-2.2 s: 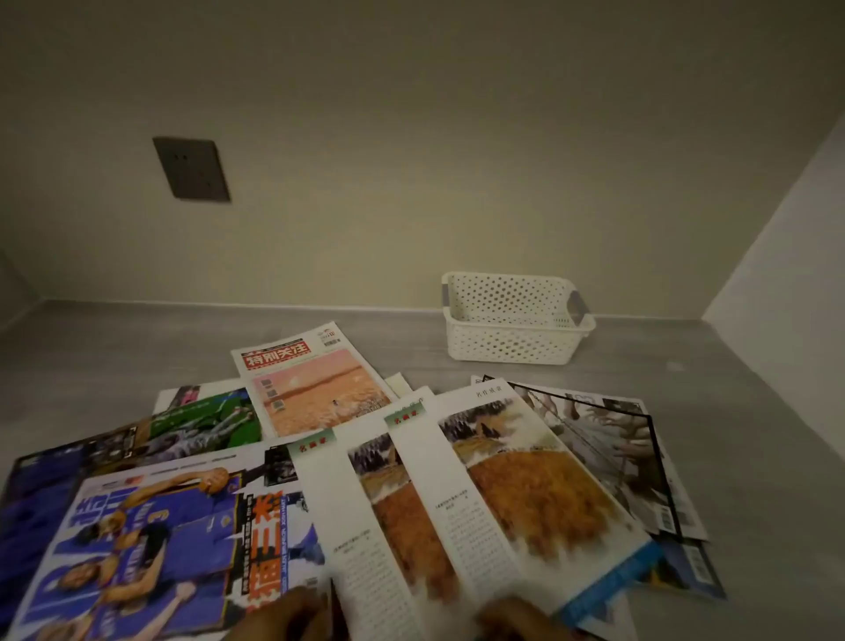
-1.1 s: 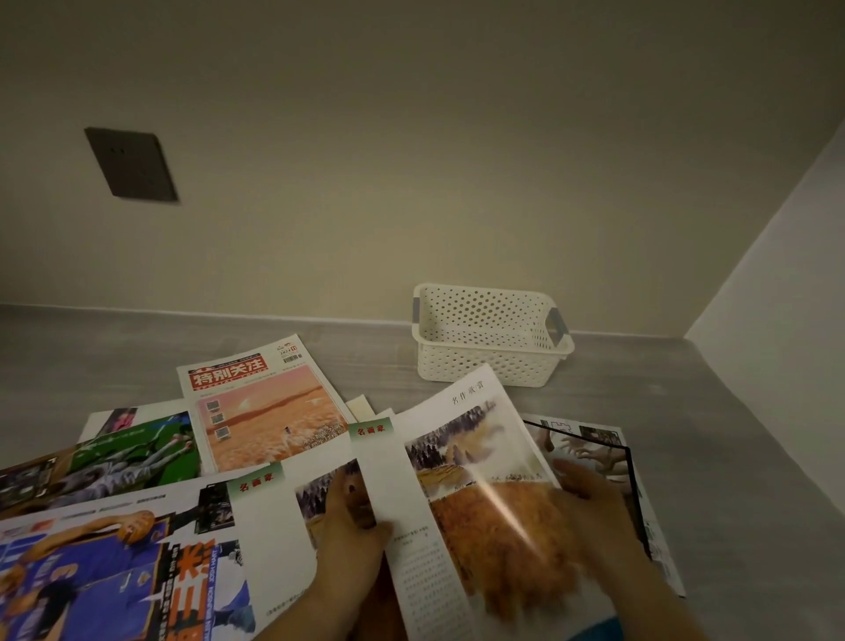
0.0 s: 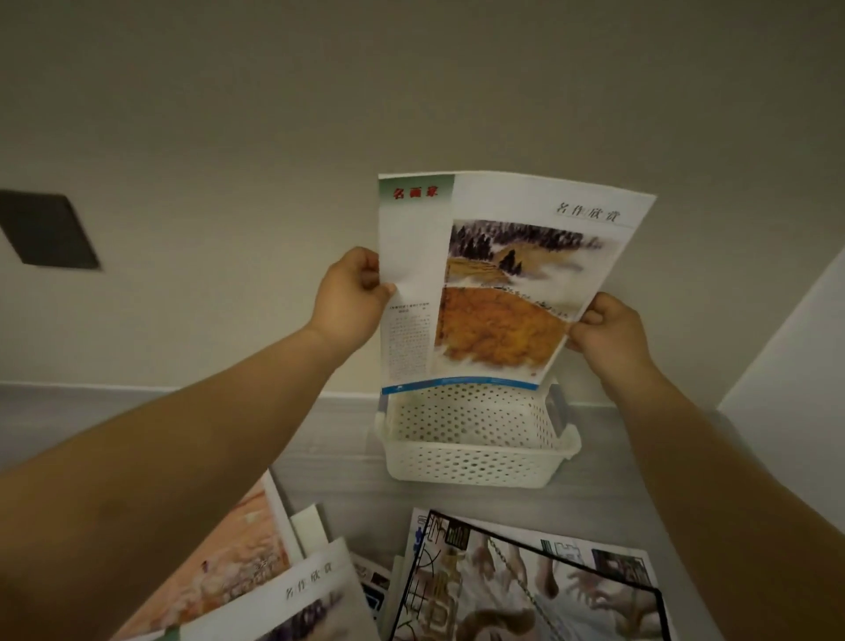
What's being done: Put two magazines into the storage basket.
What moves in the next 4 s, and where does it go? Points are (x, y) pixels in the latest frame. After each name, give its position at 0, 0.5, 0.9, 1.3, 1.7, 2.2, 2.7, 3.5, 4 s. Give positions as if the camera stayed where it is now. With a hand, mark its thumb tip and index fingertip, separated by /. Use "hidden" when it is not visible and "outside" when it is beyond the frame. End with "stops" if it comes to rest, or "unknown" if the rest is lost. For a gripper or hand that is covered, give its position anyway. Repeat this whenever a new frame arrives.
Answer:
magazine with autumn painting back cover: (485, 293) (507, 302) (479, 329) (477, 325) (479, 339) (479, 339) (479, 339) (479, 339) hidden
red calligraphy magazine with autumn painting back: (297, 615) (297, 615) (297, 615) (297, 615) (297, 615) outside outside (232, 535) (432, 356)
left hand: (390, 280)/(391, 271) (433, 284)/(436, 277) (407, 309)/(403, 304) (407, 306)/(397, 318) (320, 391)/(318, 392) outside outside outside (272, 239)/(292, 246)
right hand: (562, 328)/(555, 301) (567, 339)/(566, 316) (545, 349)/(538, 337) (543, 337)/(549, 334) (563, 380)/(581, 354) outside/(365, 601) outside (326, 542)/(420, 438) (520, 383)/(519, 355)

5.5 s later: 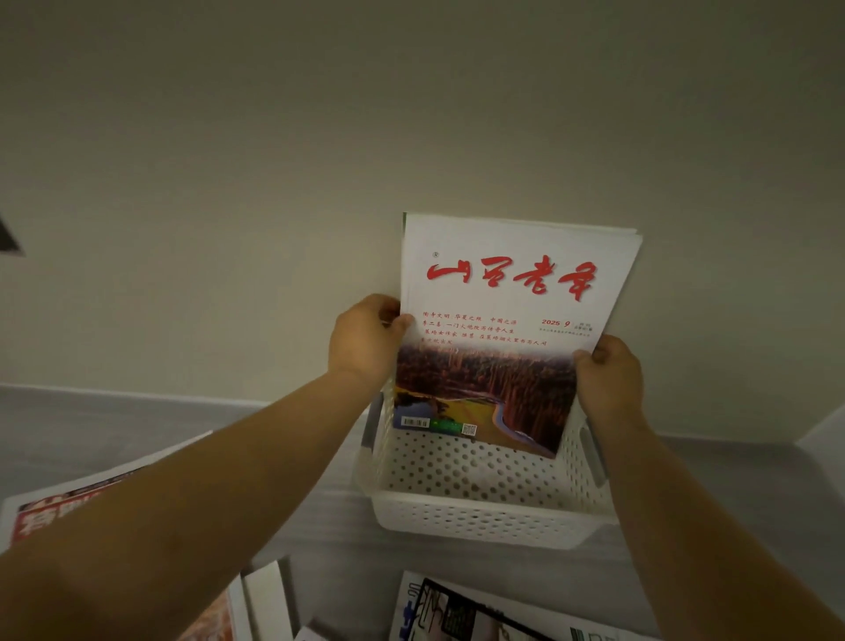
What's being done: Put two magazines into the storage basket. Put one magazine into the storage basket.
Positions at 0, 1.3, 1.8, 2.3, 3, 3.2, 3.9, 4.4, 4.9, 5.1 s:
red calligraphy magazine with autumn painting back: (499, 344) (525, 248) stops
black-bordered magazine with girl cover: (475, 621) outside outside outside (594, 364) (562, 329) (489, 367) (481, 357) (482, 355) (484, 371)
left hand: (400, 306)/(395, 300) outside outside outside (383, 299)/(382, 244) (417, 277)/(432, 246) (399, 319)/(398, 303) (409, 322)/(390, 306) (395, 330)/(373, 315) (368, 440)/(363, 407)
right hand: (581, 351)/(580, 339) outside outside outside (734, 418)/(720, 402) (657, 380)/(640, 361) (560, 398)/(549, 392) (546, 371)/(556, 365) (540, 380)/(560, 365) (587, 457)/(599, 418)

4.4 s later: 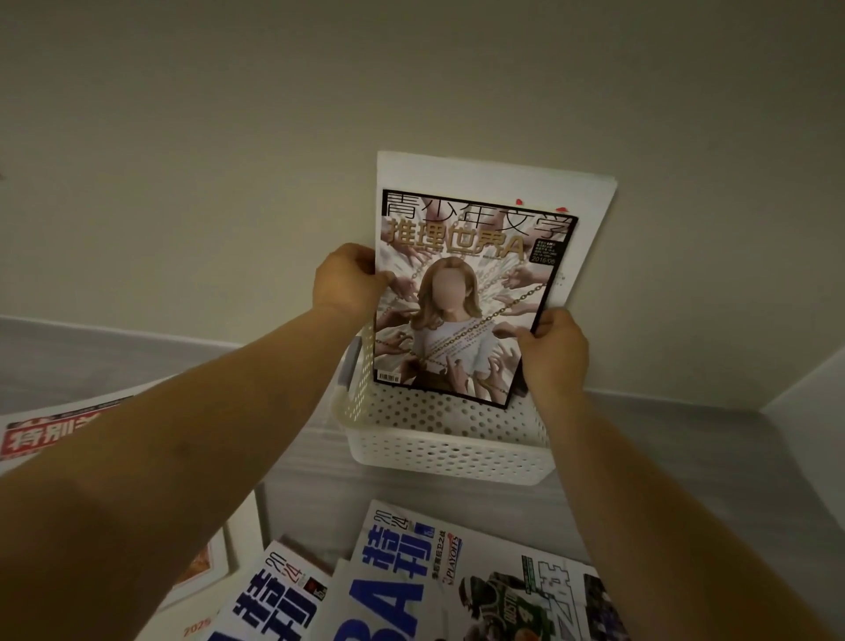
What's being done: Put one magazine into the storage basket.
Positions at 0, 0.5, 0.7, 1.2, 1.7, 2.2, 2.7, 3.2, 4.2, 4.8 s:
NBA magazine with four players: (475, 595) (475, 595) (475, 595) (475, 595) (486, 632) (496, 612) (494, 561) (534, 341) (481, 308) (475, 296)
left hand: (390, 268)/(373, 253) (374, 274)/(355, 260) (338, 371)/(336, 343) outside outside outside (281, 634)/outside (317, 119)/(325, 106) (395, 214)/(388, 201) (377, 290)/(383, 280)
right hand: (523, 325)/(533, 320) (514, 332)/(536, 319) (548, 400)/(565, 366) outside outside outside outside/(625, 619) (696, 383)/(690, 355) (552, 328)/(549, 313) (533, 340)/(545, 297)

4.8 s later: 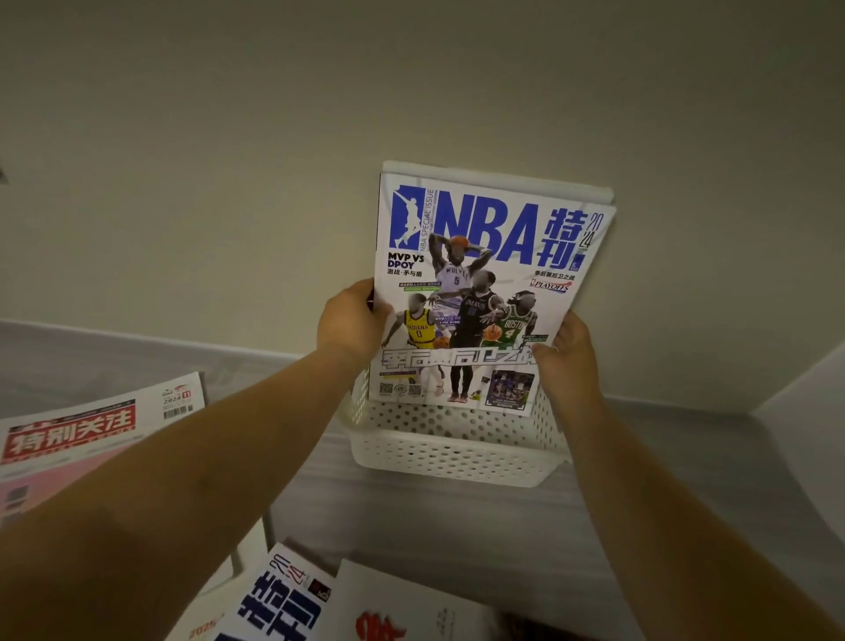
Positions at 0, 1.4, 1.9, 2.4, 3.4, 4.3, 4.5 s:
red calligraphy magazine with forest cover: (442, 619) (442, 619) (442, 619) outside (549, 346) (482, 304) (476, 308)
left hand: (379, 296)/(385, 286) (357, 399)/(341, 349) outside outside (334, 421)/(356, 399) (368, 308)/(376, 301) (365, 309)/(361, 296)
right hand: (532, 345)/(543, 303) (549, 415)/(593, 358) outside outside (749, 323)/(746, 289) (572, 311)/(565, 286) (572, 314)/(586, 288)

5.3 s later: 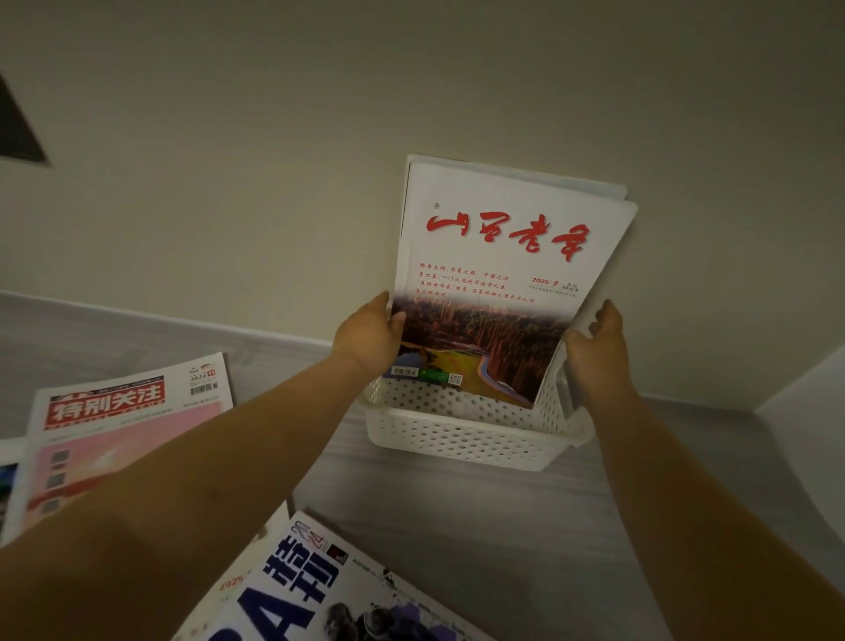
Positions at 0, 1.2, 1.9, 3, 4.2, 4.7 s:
red calligraphy magazine with forest cover: (491, 293) (474, 443) (474, 443) (474, 443) hidden hidden
NBA magazine with large number 3: (337, 601) outside outside (518, 283) (491, 305) (495, 296)
left hand: (401, 309)/(391, 299) outside outside (402, 239)/(409, 208) (406, 334)/(407, 287) (399, 321)/(394, 281)
right hand: (565, 323)/(598, 293) outside/(445, 627) (459, 637)/(509, 547) (612, 314)/(609, 303) (548, 331)/(553, 321) (557, 331)/(561, 316)

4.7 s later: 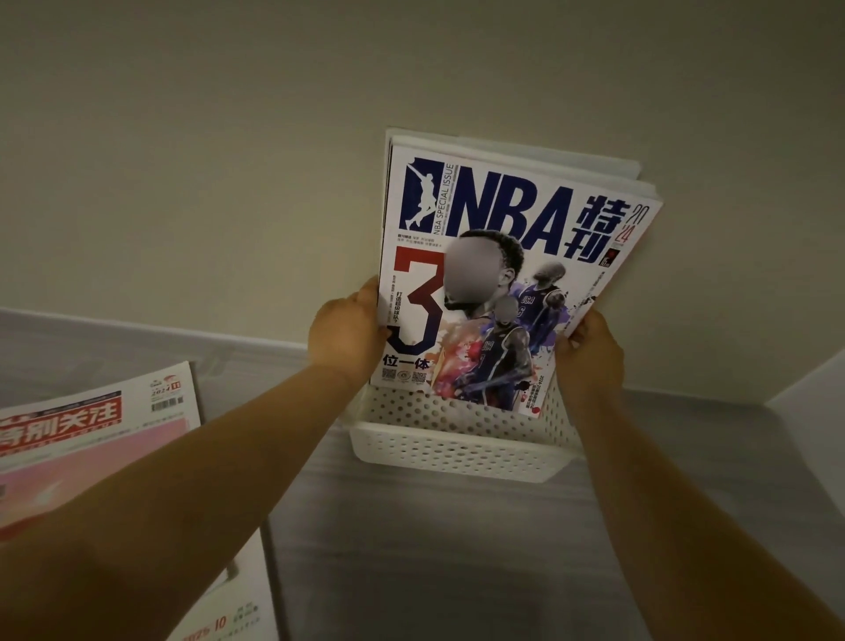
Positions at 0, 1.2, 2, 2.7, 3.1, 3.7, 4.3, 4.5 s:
NBA magazine with large number 3: (491, 291) (520, 185) stops
Special Focus magazine with red sunset: hidden outside hidden outside (558, 243) (478, 321) (477, 306) (476, 305)
left hand: (384, 321)/(378, 276) outside outside (260, 498)/(247, 379) (394, 228)/(406, 204) (395, 303)/(381, 299) (388, 316)/(384, 290) (387, 315)/(379, 293)
right hand: (560, 327)/(563, 310) outside outside (581, 567)/(573, 542) (602, 265)/(601, 228) (525, 325)/(536, 300) (547, 312)/(566, 287) (550, 309)/(566, 286)

